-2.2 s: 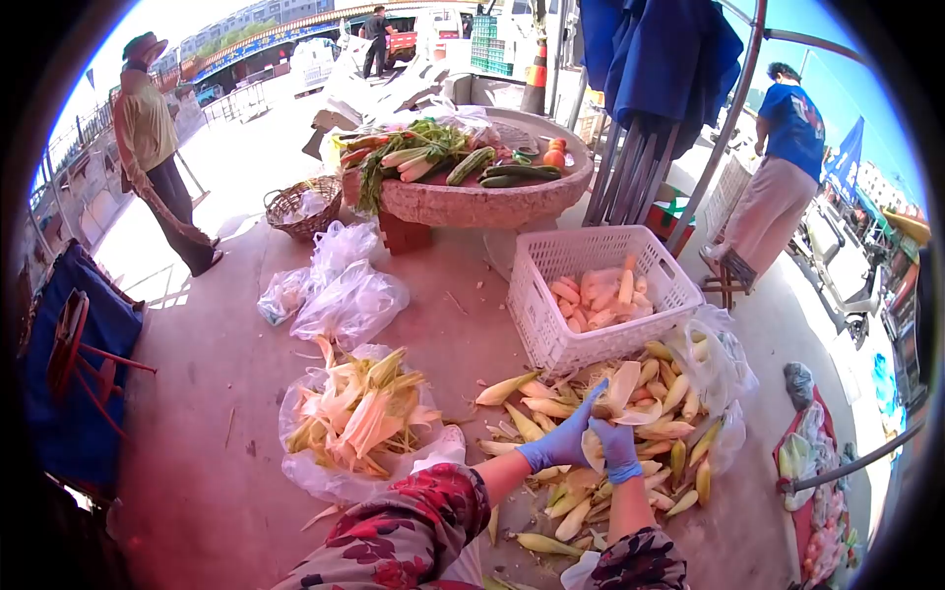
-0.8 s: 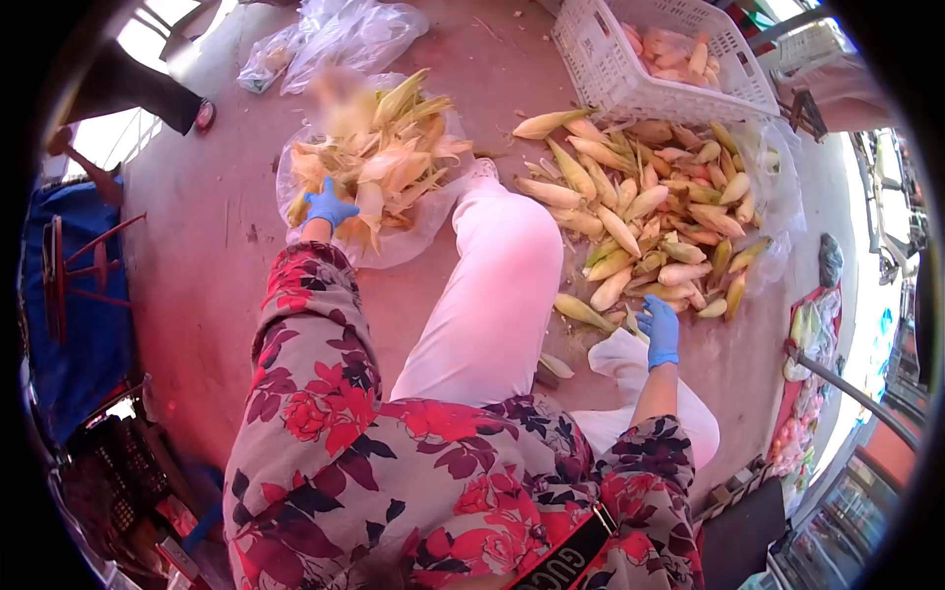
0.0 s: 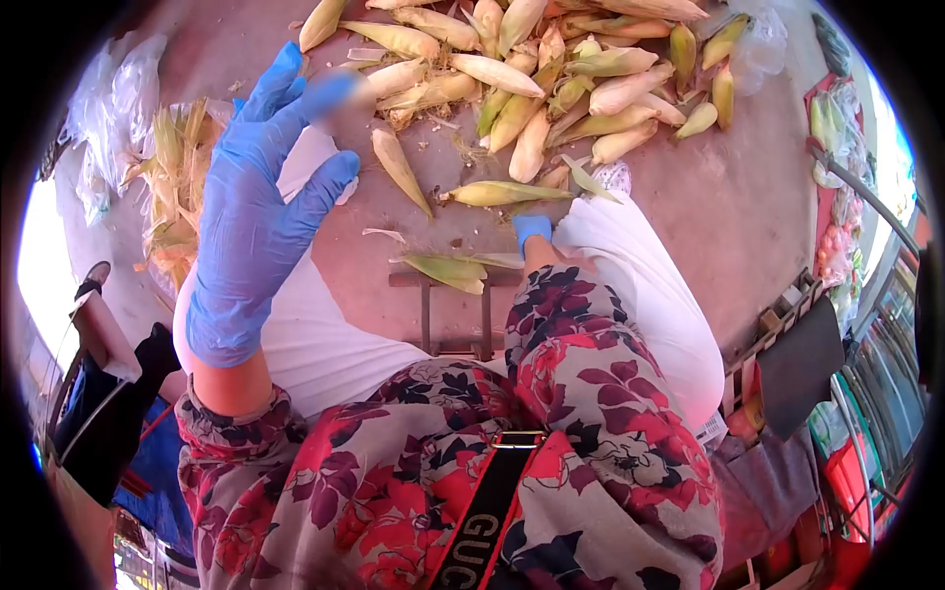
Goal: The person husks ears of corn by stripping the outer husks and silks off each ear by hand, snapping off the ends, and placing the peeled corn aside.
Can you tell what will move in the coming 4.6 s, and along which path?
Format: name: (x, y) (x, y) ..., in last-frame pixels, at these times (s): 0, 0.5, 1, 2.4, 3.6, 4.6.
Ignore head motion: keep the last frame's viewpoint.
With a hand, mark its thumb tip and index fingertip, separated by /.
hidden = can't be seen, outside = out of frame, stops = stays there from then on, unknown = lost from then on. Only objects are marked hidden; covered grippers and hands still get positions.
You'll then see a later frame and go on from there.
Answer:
long green-husked ear of corn: (502, 193) (502, 193) (502, 193) (502, 193) (502, 193) (498, 217)
short tan-husked ear of corn: (399, 165) (399, 165) (326, 86) (450, 155) (426, 186) (426, 186)
left hand: (341, 149)/(348, 73) (293, 123)/(305, 52) (236, 154)/(225, 83) (275, 176)/(274, 103) (140, 157)/(146, 130) (406, 207)/(409, 140)
right hand: (527, 207)/(522, 205) (417, 235)/(421, 234) (366, 119)/(372, 110) (453, 132)/(465, 128) (563, 133)/(563, 130) (505, 200)/(505, 198)

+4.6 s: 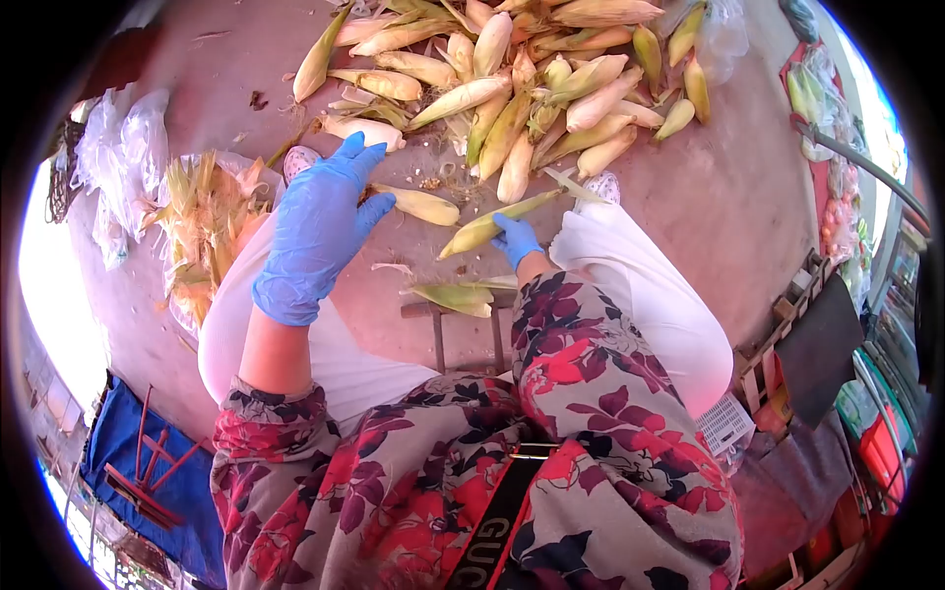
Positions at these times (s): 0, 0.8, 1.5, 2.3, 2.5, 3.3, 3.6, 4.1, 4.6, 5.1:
long green-husked ear of corn: (490, 227) (423, 375) (344, 451) (327, 470) (328, 441) (377, 461) (413, 437) (355, 479) (402, 453) (472, 373)
left hand: (384, 198)/(381, 144) (440, 430)/(389, 361) (306, 459)/(326, 401) (215, 588)/(259, 530) (274, 560)/(321, 485) (358, 523)/(328, 493) (358, 480)/(336, 450) (349, 536)/(322, 529) (362, 476)/(349, 474) (447, 406)/(474, 370)
right hand: (495, 211)/(496, 211) (488, 440)/(445, 427) (430, 535)/(404, 536) (365, 475)/(369, 437) (368, 464)/(386, 415) (383, 477)/(394, 456) (375, 428)/(384, 402) (373, 494)/(370, 464) (378, 498)/(387, 475) (604, 380)/(563, 348)

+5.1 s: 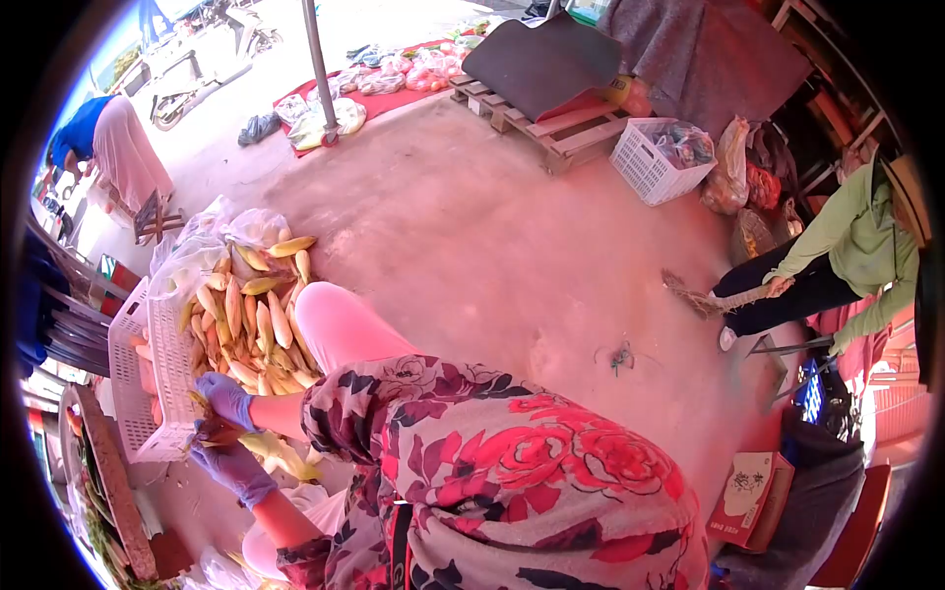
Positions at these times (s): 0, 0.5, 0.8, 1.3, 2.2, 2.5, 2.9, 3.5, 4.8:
long green-husked ear of corn: (254, 440) (262, 441) (243, 397) (182, 414) (187, 453) (184, 482) (182, 478) (198, 463) outside
left hand: (201, 437)/(199, 424) (212, 419)/(220, 423) (227, 460)/(234, 454) (207, 443)/(173, 440) (160, 446)/(166, 439) (153, 461)/(159, 464) (148, 468)/(164, 473) (204, 456)/(200, 455) outside
right hand: (193, 386)/(194, 396) (209, 371)/(217, 382) (218, 296)/(217, 312) (143, 327)/(146, 349) (164, 400)/(181, 424) (180, 440)/(210, 463) (211, 496)/(202, 478) (262, 472)/(239, 464) outside

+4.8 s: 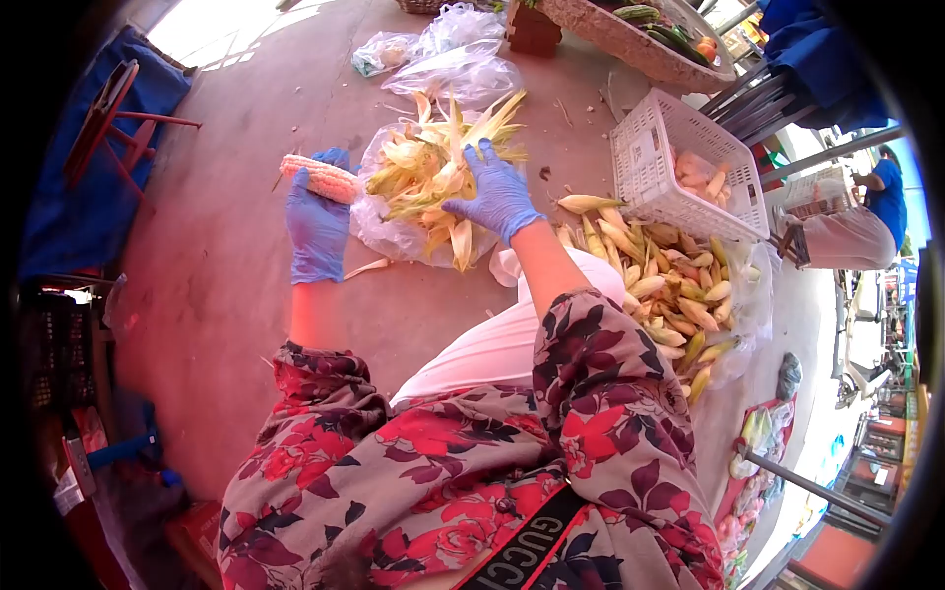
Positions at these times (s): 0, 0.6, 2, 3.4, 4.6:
long green-husked ear of corn: (322, 178) (636, 246) hidden hidden hidden
long pale-husked ear of corn: hidden hidden (625, 293) (695, 385) (704, 368)
left hand: (298, 174)/(325, 152) (645, 163)/(643, 145) (652, 227)/(643, 213) (697, 401)/(696, 402) (715, 341)/(714, 335)
right hand: (456, 186)/(486, 134) (643, 251)/(627, 249) (620, 314)/(613, 320) (724, 363)/(720, 356) (748, 392)/(732, 400)

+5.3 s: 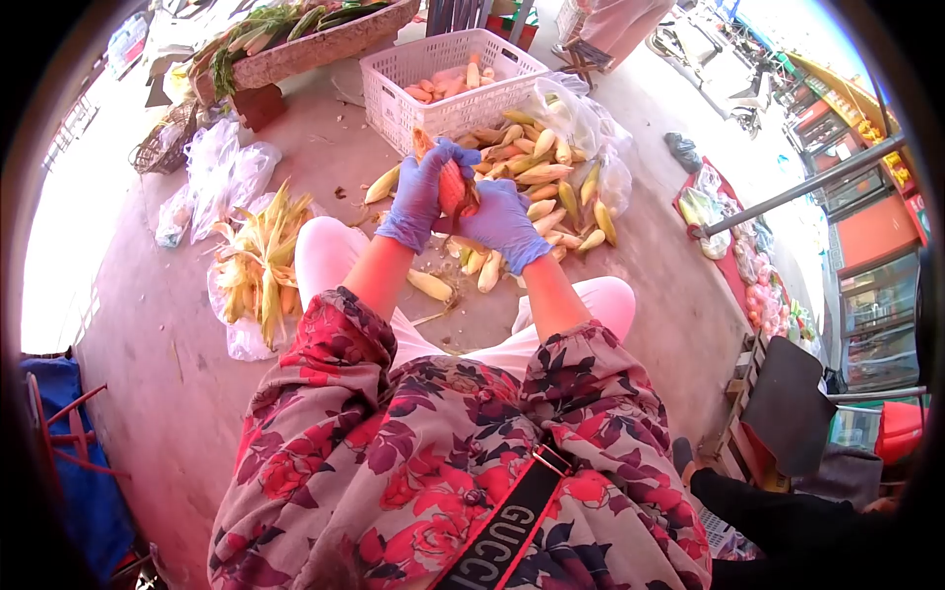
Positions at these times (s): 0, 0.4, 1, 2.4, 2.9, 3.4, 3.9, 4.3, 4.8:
short tan-husked ear of corn: (430, 285) (430, 285) (430, 285) (430, 285) (430, 285) (424, 242) (463, 214) (469, 256) (504, 224)
long pale-husked ear of corn: (447, 178) (455, 174) (316, 217) (482, 215) hidden hidden hidden hidden hidden
left hand: (442, 143)/(456, 147) (456, 146)/(454, 147) (321, 207)/(338, 203) (287, 166)/(279, 157) (376, 138)/(367, 133) (388, 137)/(379, 131) (464, 183)/(464, 176) (471, 221)/(469, 216) (504, 234)/(508, 219)
right hand: (437, 226)/(461, 198) (454, 212)/(468, 201) (447, 141)/(460, 106) (474, 195)/(475, 205) (449, 248)/(458, 247) (424, 243)/(420, 243) (475, 189)/(469, 175) (490, 224)/(491, 208) (529, 200)/(518, 202)

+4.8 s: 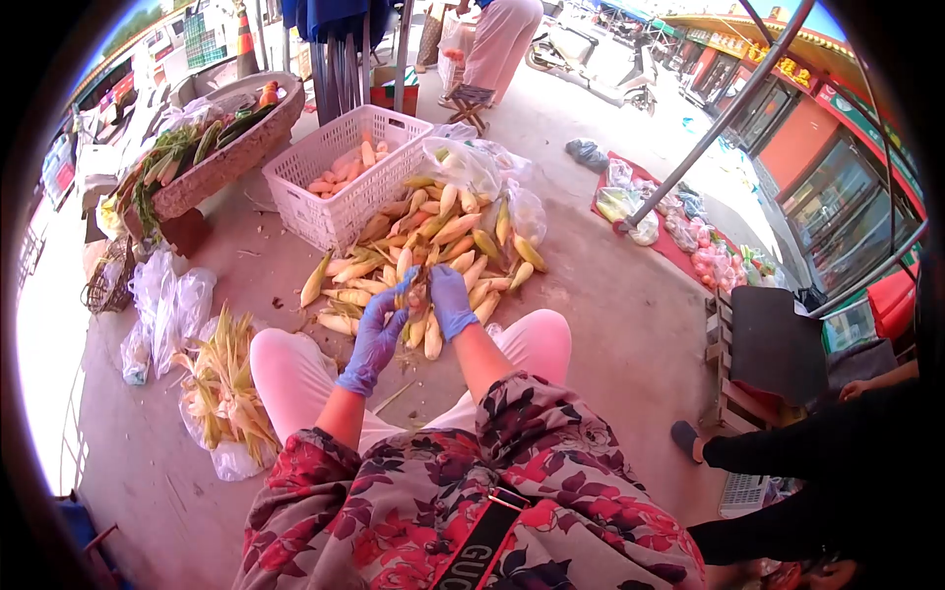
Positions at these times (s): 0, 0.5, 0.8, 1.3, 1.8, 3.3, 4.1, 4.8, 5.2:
short tan-husked ear of corn: (415, 295) (397, 302) (342, 318) (373, 342) (446, 334) (447, 280) (389, 284) (369, 311) (352, 306)
bunch of tan corn husks: hidden hidden hidden hidden hidden hidden (381, 336) (391, 357) (401, 343)
left hand: (407, 309)/(406, 294) (319, 303)/(325, 307) (277, 300)/(287, 305) (328, 295)/(332, 307) (416, 265)/(421, 273) (376, 276)/(386, 282) (379, 279)/(388, 269) (361, 292)/(364, 293) (337, 272)/(354, 280)
right hand: (426, 268)/(419, 272) (466, 247)/(456, 244) (417, 268)/(419, 260) (376, 277)/(372, 270) (433, 217)/(431, 208) (459, 247)/(460, 268) (371, 300)/(392, 260) (371, 332)/(370, 320) (390, 322)/(396, 314)

